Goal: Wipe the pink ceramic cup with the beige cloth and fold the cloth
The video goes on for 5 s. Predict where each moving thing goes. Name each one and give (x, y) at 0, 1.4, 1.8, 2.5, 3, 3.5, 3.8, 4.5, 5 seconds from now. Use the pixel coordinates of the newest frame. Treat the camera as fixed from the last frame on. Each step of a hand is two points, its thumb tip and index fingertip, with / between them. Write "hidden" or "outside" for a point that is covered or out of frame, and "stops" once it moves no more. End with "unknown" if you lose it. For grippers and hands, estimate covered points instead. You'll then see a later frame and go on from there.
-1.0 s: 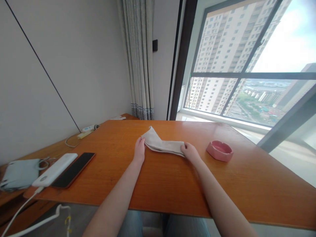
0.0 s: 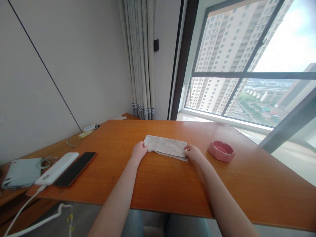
beige cloth: (165, 146) (166, 148) (166, 149) (169, 146) (170, 149) (171, 151) (170, 152) (172, 156) (174, 154)
left hand: (146, 146)/(145, 148) (144, 147)/(143, 147) (144, 144)/(143, 146) (162, 145)/(161, 146) (170, 159)/(173, 158) (169, 156)/(169, 151) (168, 155)/(166, 150) (170, 157)/(166, 147) (168, 154)/(165, 146)
right hand: (186, 153)/(183, 150) (186, 162)/(182, 156) (176, 158)/(178, 160) (164, 152)/(162, 148) (177, 150)/(176, 141) (180, 151)/(183, 141) (177, 150)/(180, 141) (180, 151)/(179, 145) (179, 151)/(178, 148)

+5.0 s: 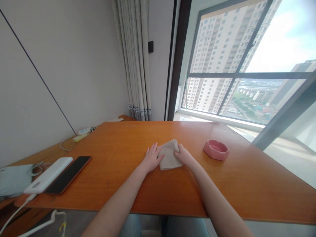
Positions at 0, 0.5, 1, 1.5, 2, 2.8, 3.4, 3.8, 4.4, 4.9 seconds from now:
beige cloth: (169, 155) (225, 174) (237, 178) stops
pink ceramic cup: (216, 150) (216, 150) (216, 150) (216, 150) (216, 150) (216, 150) (216, 150) (216, 150) (206, 148) (200, 146)
left hand: (164, 156)/(161, 148) (162, 155)/(161, 150) (162, 159)/(163, 154) (157, 159)/(157, 157) (157, 159)/(158, 158) (157, 159)/(158, 159) (157, 159)/(158, 159) (157, 159)/(158, 159) (159, 159)/(159, 158) (161, 158)/(162, 155)
right hand: (175, 152)/(175, 149) (232, 169)/(232, 163) (211, 158)/(209, 153) (156, 154)/(155, 157) stops

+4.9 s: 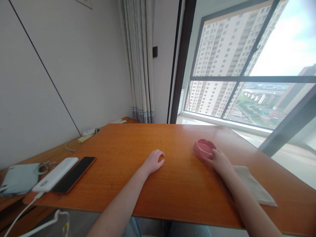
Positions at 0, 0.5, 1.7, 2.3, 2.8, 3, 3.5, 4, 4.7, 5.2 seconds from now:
beige cloth: (249, 184) (249, 184) (240, 182) (156, 171) (98, 176) (95, 178) stops
pink ceramic cup: (204, 149) (155, 156) (108, 149) stops
left hand: (164, 161)/(166, 158) (153, 166)/(152, 163) (114, 154)/(112, 146) (153, 168)/(154, 161) (92, 175)/(84, 161) (95, 168)/(89, 157) (171, 162)/(179, 151) (168, 158)/(172, 155) (168, 158)/(171, 156) (161, 154)/(161, 150)
right hand: (204, 157)/(209, 158) (165, 170)/(163, 156) (244, 177)/(253, 183) (165, 161)/(162, 160) (172, 167)/(171, 166) (174, 166)/(174, 166) (170, 150)/(168, 151) (166, 157)/(165, 156) stops

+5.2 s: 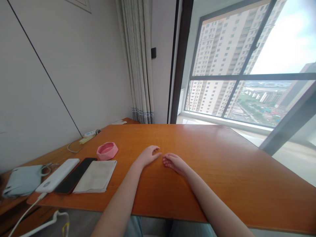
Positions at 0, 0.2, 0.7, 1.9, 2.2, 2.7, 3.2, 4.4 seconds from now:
beige cloth: (97, 176) (97, 176) (97, 176) (97, 176) (97, 178) (109, 172) (176, 145) (171, 159)
pink ceramic cup: (107, 151) (107, 151) (110, 149) (168, 163) stops
left hand: (161, 154)/(160, 150) (127, 146)/(124, 141) (117, 150)/(115, 150) (116, 156)/(115, 154) (93, 172)/(87, 171) (106, 164)/(103, 164) (175, 140)/(170, 129) (163, 155)/(164, 150)
right hand: (164, 156)/(165, 158) (164, 156)/(164, 158) (163, 157)/(164, 158) (177, 146)/(173, 147) (178, 146)/(175, 147) (180, 145)/(178, 147) (182, 142)/(174, 140) (181, 163)/(175, 163)

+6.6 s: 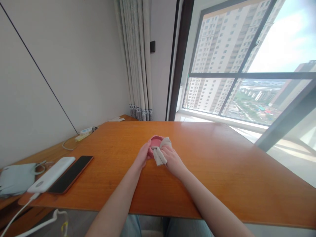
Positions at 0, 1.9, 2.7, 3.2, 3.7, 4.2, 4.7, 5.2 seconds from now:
left hand: (151, 141)/(153, 149) (157, 144)/(158, 143) (157, 143)/(156, 138) (154, 143)/(154, 140) (159, 146)/(155, 141) (155, 145)/(155, 145) (154, 143)/(158, 142) (161, 146)/(158, 143)
right hand: (160, 156)/(157, 155) (164, 154)/(163, 156) (164, 155)/(162, 155) (162, 158)/(160, 157) (163, 158)/(159, 154) (165, 163)/(160, 158) (164, 160)/(159, 159) (166, 156)/(161, 155)

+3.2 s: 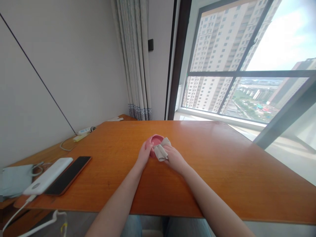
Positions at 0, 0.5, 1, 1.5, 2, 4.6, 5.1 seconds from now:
beige cloth: (161, 150) (162, 151) (160, 153) (161, 153) (163, 151) (173, 144) (168, 143)
pink ceramic cup: (157, 144) (158, 144) (157, 146) (154, 149) (159, 145) (161, 146) (160, 153)
left hand: (153, 142)/(152, 140) (157, 145)/(154, 140) (153, 144)/(154, 144) (152, 142)/(156, 141) (159, 145)/(156, 143) (154, 143)/(161, 142) (155, 143)/(159, 141)
right hand: (160, 157)/(158, 156) (161, 158)/(157, 154) (164, 162)/(159, 158) (163, 159)/(157, 158) (164, 155)/(160, 154) (170, 147)/(166, 139) (170, 145)/(165, 140)

